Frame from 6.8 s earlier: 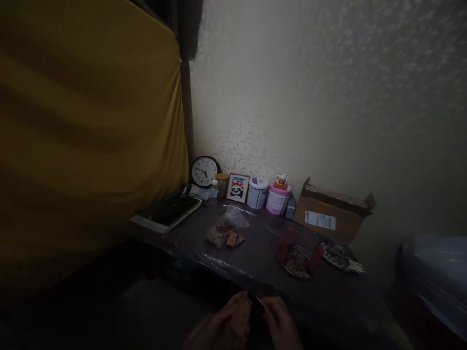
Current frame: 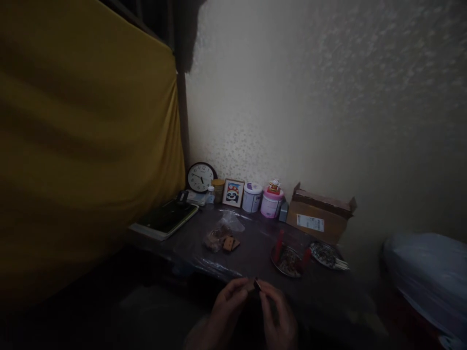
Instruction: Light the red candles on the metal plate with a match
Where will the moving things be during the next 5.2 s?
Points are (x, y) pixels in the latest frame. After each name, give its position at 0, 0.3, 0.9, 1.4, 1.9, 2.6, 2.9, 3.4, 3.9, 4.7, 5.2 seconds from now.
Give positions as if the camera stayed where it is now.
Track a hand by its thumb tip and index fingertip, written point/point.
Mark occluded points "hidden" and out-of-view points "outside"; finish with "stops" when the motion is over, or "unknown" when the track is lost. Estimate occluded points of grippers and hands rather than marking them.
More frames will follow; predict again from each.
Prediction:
small brown matchbox: (251, 289) (252, 288) (249, 284) (249, 284) (243, 286) (234, 302) (234, 303) (234, 303) (235, 303) (235, 303) (236, 300)
wooden matchstick: (258, 286) (259, 286) (266, 283) (276, 271) (282, 269) (291, 267) (293, 262) (296, 253) (293, 241) (289, 235) (287, 233)
left hand: (244, 292)/(249, 282) (243, 291)/(247, 281) (244, 287)/(246, 280) (244, 287)/(247, 281) (234, 288)/(239, 284) (224, 299)/(233, 294) (224, 300)/(232, 295) (223, 300)/(232, 296) (222, 303)/(231, 297) (221, 303)/(229, 296) (220, 309)/(228, 296)
right hand: (264, 297)/(260, 289) (264, 296)/(260, 289) (270, 294)/(264, 287) (284, 279)/(280, 275) unknown

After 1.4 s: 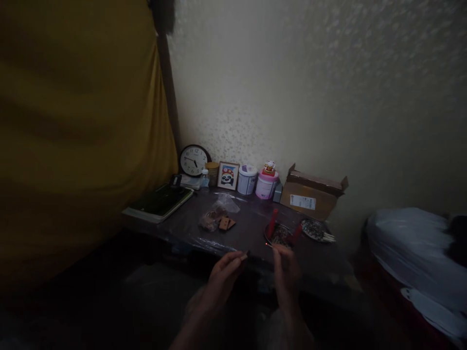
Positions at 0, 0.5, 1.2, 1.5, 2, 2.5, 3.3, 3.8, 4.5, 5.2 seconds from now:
small brown matchbox: (244, 257) (238, 258) (231, 272) stops
wooden matchstick: (269, 245) (275, 243) (284, 241) (286, 236) (289, 229) (287, 218) (283, 212) (282, 211) (282, 211) (288, 206)
left hand: (239, 259)/(242, 254) (230, 261)/(234, 257) (221, 270)/(230, 266) (221, 271)/(229, 267) (221, 271)/(229, 268) (219, 273)/(228, 269) (219, 273)/(226, 267) (218, 278)/(225, 268) (219, 275)/(226, 268) (218, 274)/(227, 268)

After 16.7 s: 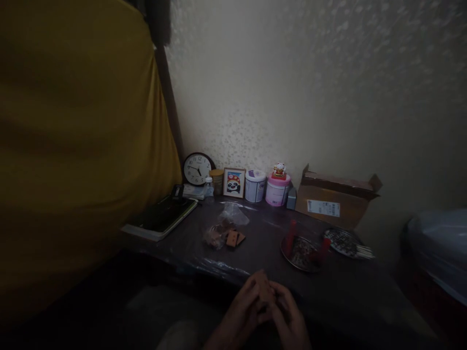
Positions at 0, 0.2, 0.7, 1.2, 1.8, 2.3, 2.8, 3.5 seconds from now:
small brown matchbox: (263, 288) (264, 288) (263, 287) (263, 289) (264, 290) (264, 290) (262, 294) (272, 316)
left hand: (258, 286)/(265, 276) (257, 286)/(264, 276) (256, 287)/(265, 280) (256, 287)/(265, 281) (259, 288)/(264, 281) (259, 289)/(265, 278) (256, 287)/(265, 278) (264, 302)/(279, 298)
right hand: (269, 300)/(267, 286) (269, 299)/(266, 285) (270, 300)/(266, 286) (269, 301)/(267, 288) (269, 302)/(267, 290) (269, 300)/(266, 290) (273, 303)/(271, 288) (285, 294)/(282, 299)

